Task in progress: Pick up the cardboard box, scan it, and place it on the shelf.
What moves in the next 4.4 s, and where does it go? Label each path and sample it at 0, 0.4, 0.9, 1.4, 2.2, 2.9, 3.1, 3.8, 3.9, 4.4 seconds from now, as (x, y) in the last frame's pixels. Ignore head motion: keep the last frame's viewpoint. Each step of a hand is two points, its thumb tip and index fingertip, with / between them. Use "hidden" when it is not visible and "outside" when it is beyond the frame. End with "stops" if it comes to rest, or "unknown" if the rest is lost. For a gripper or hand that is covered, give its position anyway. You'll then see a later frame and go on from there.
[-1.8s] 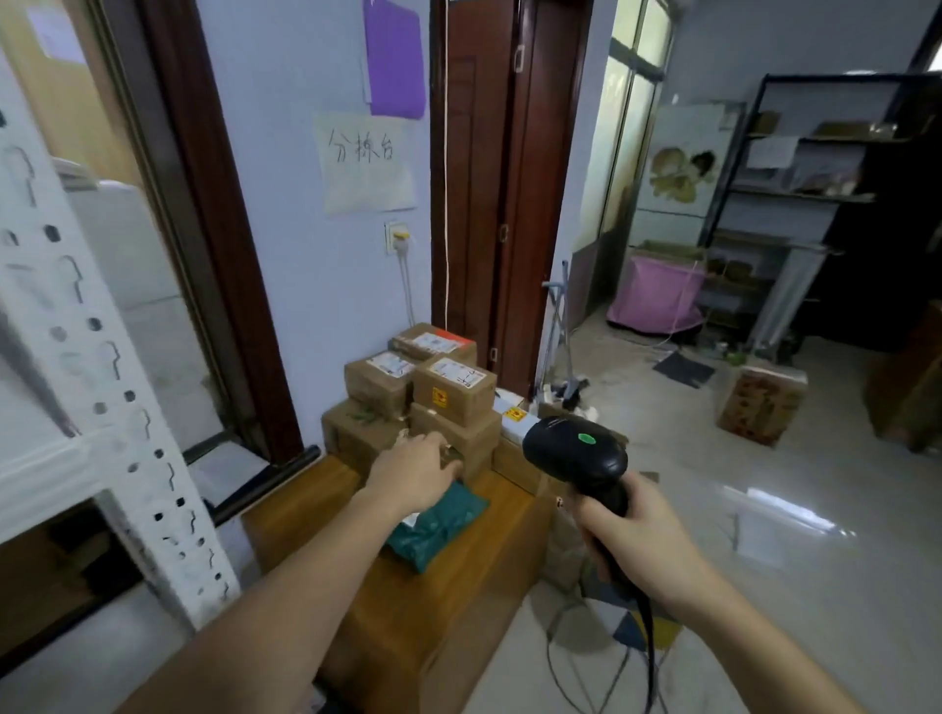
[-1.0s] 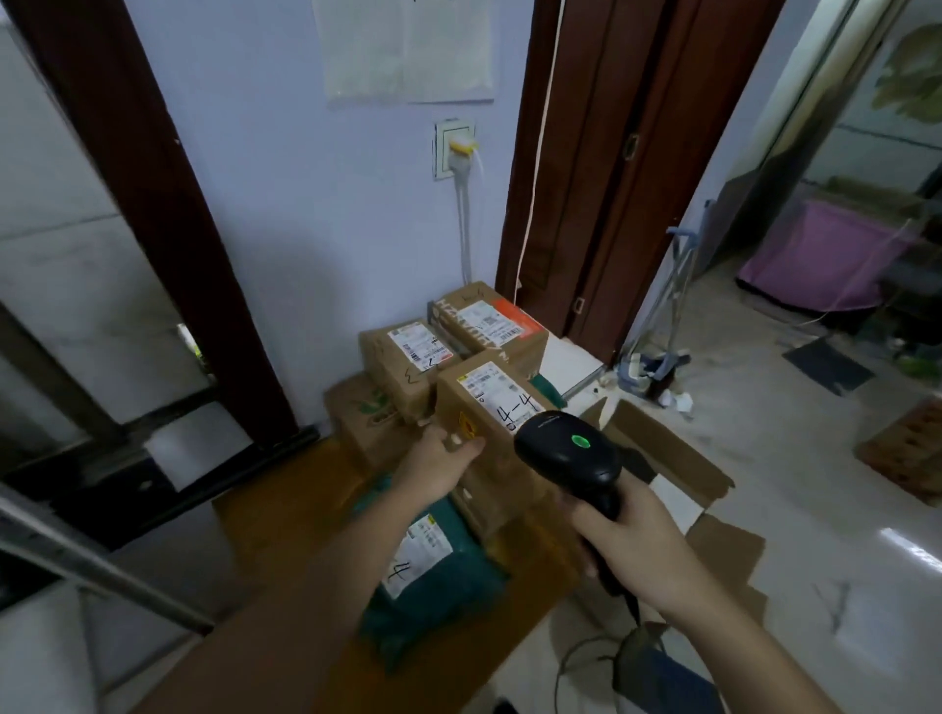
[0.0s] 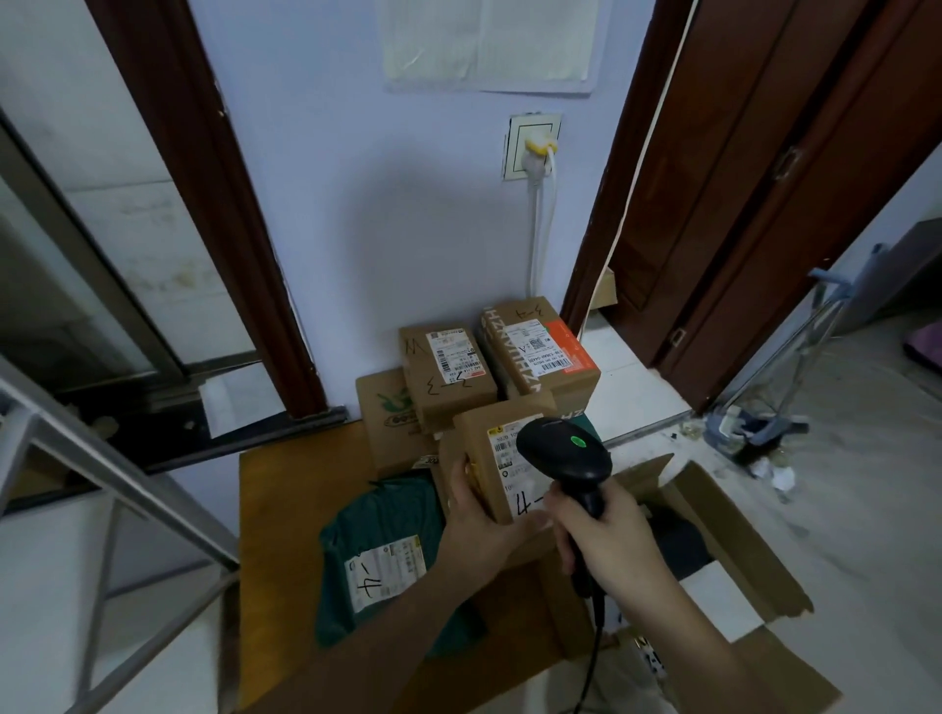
black handheld barcode scanner: (567, 453) (561, 473) (529, 498) (544, 545) outside hidden hidden hidden hidden hidden
cardboard box marked 4-4: (508, 459) (504, 459) (481, 467) (447, 496) outside hidden hidden hidden hidden hidden
left hand: (549, 512)/(469, 445) (530, 521)/(462, 448) (519, 539)/(435, 452) (452, 564)/(384, 473) outside unknown
right hand: (550, 494)/(562, 523) (546, 520)/(556, 547) (515, 555)/(517, 580) (510, 604)/(515, 635) outside unknown

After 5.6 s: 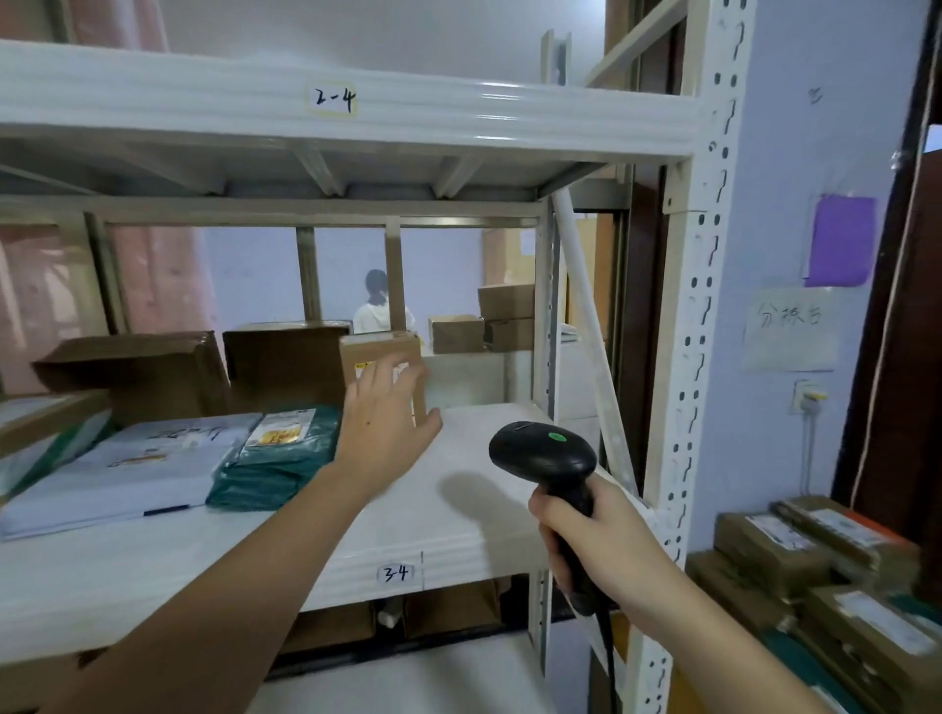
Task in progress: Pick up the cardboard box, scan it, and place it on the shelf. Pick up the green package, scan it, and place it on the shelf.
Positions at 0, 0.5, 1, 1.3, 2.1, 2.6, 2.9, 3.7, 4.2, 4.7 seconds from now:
black handheld barcode scanner: (546, 455) (808, 603) outside outside outside outside outside (913, 644) (902, 652) (862, 635)
green plastic mailer package: outside outside outside outside outside outside outside outside outside (775, 681)
left hand: (445, 413)/(428, 370) (674, 525)/(636, 471) outside/(912, 614) outside/(901, 642) outside (767, 656)/(725, 675) (744, 679)/(734, 700) (766, 706)/outside (748, 686)/(740, 710) (755, 663)/(743, 665)
right hand: (540, 503)/(548, 523) (789, 667)/(800, 691) outside outside outside outside outside (927, 676)/(934, 684) (915, 685)/(925, 692) (879, 671)/(896, 678)

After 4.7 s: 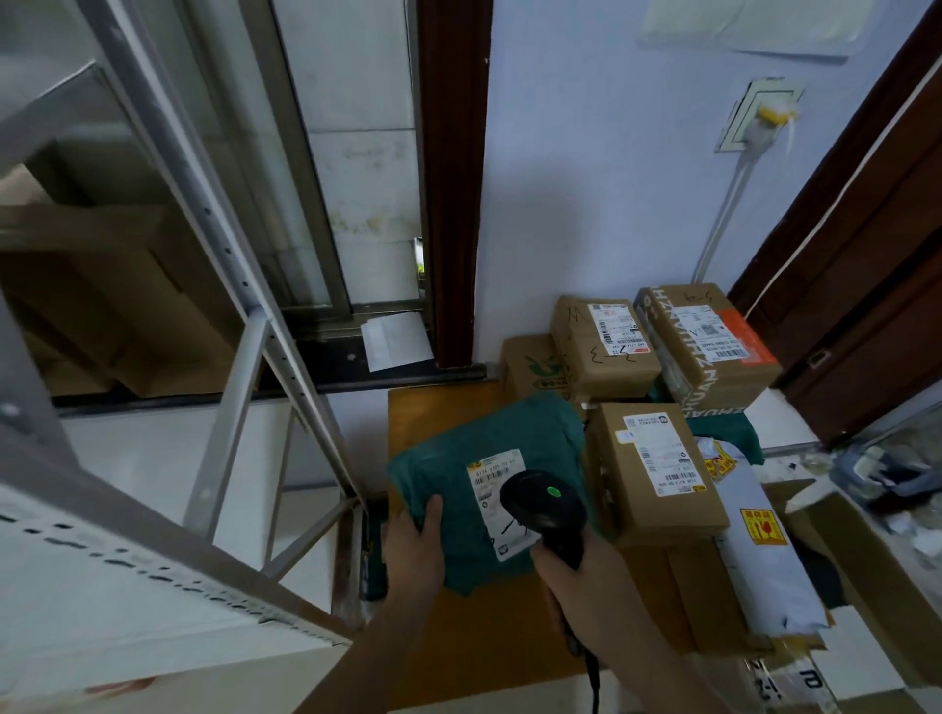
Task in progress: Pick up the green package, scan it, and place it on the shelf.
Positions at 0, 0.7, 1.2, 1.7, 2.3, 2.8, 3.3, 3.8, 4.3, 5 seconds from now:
black handheld barcode scanner: (545, 505) (507, 591) outside hidden hidden hidden outside outside outside outside
green plastic mailer package: (493, 493) (443, 543) outside outside hidden outside outside outside outside outside
left hand: (437, 492)/(433, 488) (363, 526)/(370, 544) outside unknown
right hand: (532, 552)/(543, 567) (487, 668)/(496, 659) outside unknown

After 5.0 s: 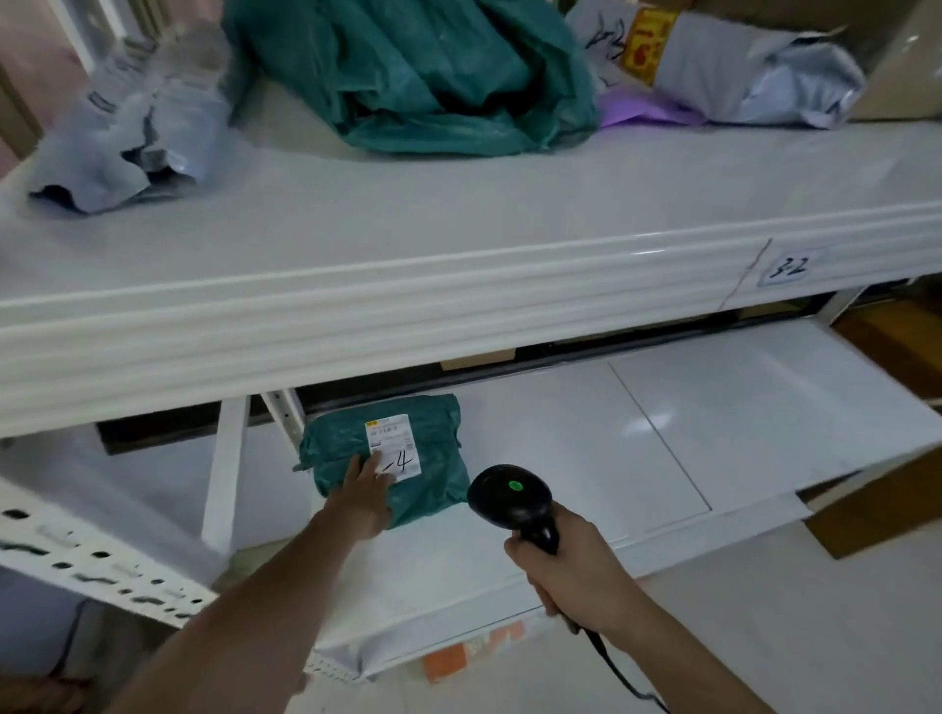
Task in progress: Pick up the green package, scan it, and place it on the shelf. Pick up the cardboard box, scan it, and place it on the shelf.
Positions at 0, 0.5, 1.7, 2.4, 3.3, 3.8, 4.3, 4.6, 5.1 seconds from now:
black handheld barcode scanner: (512, 499) (708, 512) outside outside outside outside outside outside outside
left hand: (390, 507)/(396, 468) (592, 508)/(581, 450) outside outside outside outside outside outside outside
right hand: (516, 546)/(517, 542) (723, 569)/(734, 580) outside outside outside outside outside outside outside

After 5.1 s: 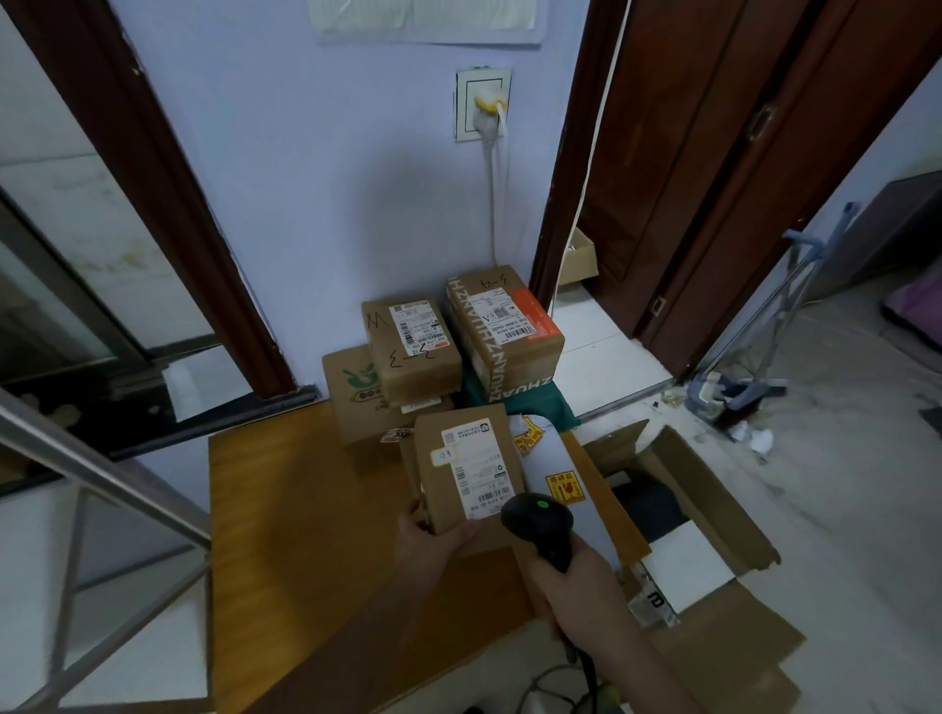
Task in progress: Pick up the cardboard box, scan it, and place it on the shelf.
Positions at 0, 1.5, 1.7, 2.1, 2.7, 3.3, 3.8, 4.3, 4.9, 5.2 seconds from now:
black handheld barcode scanner: (539, 520) outside outside hidden hidden hidden hidden hidden hidden hidden
flat cardboard box with white label and small sticker: (469, 474) outside outside hidden hidden hidden hidden outside outside outside
left hand: (479, 527)/(420, 504) outside outside unknown
right hand: (534, 568)/(538, 568) outside outside unknown

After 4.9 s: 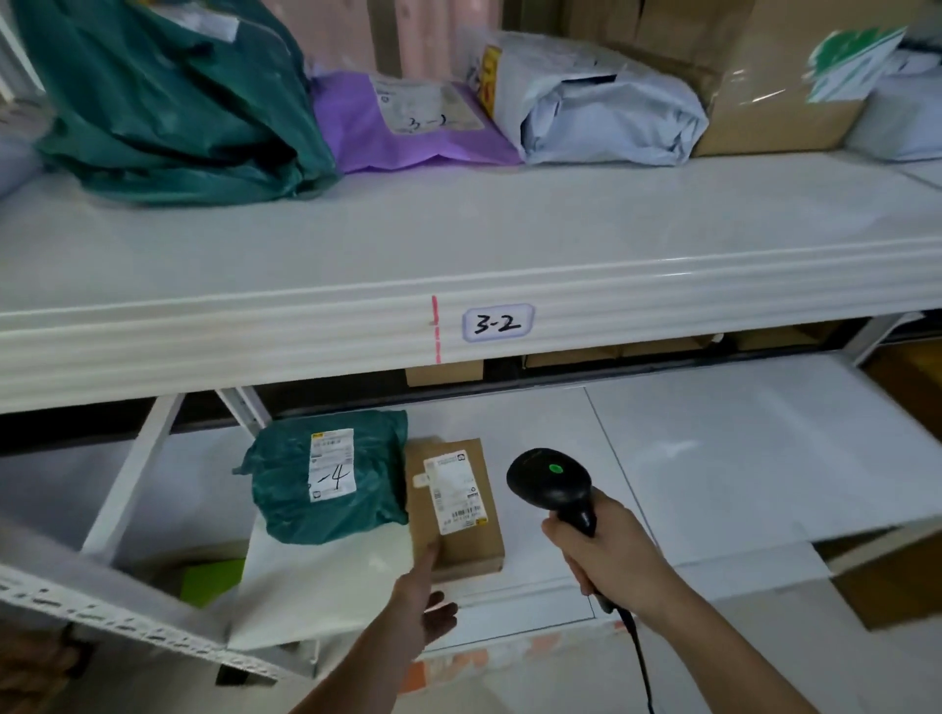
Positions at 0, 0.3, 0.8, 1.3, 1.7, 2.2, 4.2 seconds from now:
black handheld barcode scanner: (551, 481) (565, 485) (623, 494) outside outside outside outside
flat cardboard box with white label and small sticker: (452, 504) (452, 474) (444, 436) (444, 436) hidden hidden hidden
left hand: (441, 542)/(438, 580) (439, 496)/(449, 520) (478, 478)/(482, 499) (872, 500)/(846, 450) outside outside outside
right hand: (552, 525)/(558, 528) (564, 527)/(570, 530) (617, 536)/(625, 540) outside outside outside outside

